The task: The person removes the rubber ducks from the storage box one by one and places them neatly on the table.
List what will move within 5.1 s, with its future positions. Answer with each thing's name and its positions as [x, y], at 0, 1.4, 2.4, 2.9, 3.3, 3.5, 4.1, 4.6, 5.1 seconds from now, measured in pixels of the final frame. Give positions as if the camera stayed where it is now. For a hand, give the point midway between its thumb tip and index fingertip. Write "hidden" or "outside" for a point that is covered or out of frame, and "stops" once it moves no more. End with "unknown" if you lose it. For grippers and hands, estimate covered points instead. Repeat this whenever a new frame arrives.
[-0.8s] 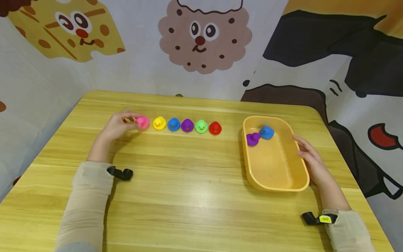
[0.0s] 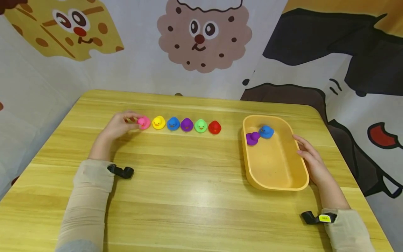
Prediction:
left hand: [142, 122] [142, 120] [157, 107] [177, 115] [199, 126] [210, 129] [231, 135] [247, 136] [258, 135]

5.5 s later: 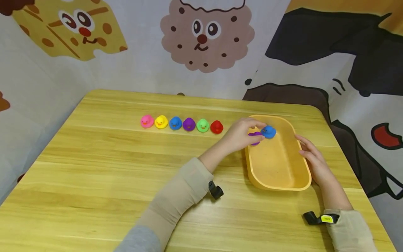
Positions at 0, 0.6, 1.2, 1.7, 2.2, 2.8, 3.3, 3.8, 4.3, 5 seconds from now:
left hand: [267, 132] [270, 128] [273, 127] [272, 126] [273, 127] [274, 130] [272, 130] [271, 131] [273, 129] [276, 125]

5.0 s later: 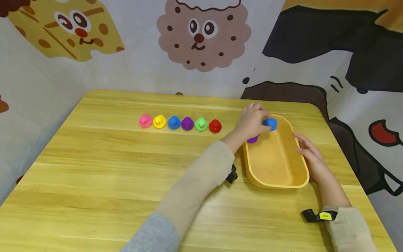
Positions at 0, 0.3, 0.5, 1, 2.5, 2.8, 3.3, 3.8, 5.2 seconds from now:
blue rubber duck: [270, 125] [271, 124] [270, 123] [268, 125] [213, 101] [199, 93] [172, 84] [150, 83] [131, 103]
left hand: [273, 123] [273, 122] [273, 122] [270, 124] [215, 99] [200, 91] [171, 82] [149, 80] [127, 100]

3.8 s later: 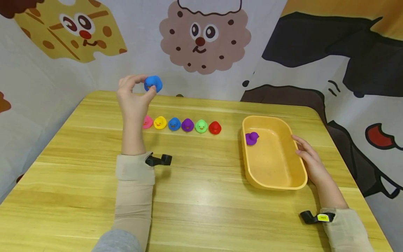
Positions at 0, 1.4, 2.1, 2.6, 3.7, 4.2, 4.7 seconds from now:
blue rubber duck: [153, 84] [132, 104] [130, 112] [131, 115] [132, 120] stops
left hand: [152, 81] [129, 101] [127, 110] [128, 114] [129, 117] stops

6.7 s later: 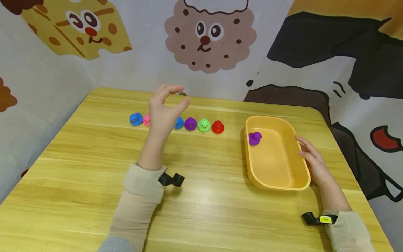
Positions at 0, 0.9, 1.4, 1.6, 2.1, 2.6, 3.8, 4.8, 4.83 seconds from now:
purple rubber duck: [255, 139] [255, 139] [255, 139] [255, 139] [255, 139] [255, 139] [255, 138] [261, 131] [261, 131]
left hand: [188, 94] [244, 127] [259, 132] [263, 133] [263, 132] [261, 132] [260, 136] [266, 129] [266, 129]

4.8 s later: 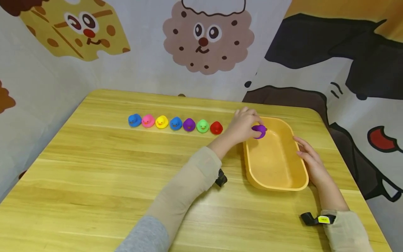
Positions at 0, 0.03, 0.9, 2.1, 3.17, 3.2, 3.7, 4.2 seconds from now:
purple rubber duck: [259, 132] [259, 132] [248, 130] [215, 128] [181, 126] [179, 126] [163, 124] [148, 121]
left hand: [264, 130] [264, 130] [252, 127] [218, 127] [181, 125] [180, 125] [163, 124] [149, 121]

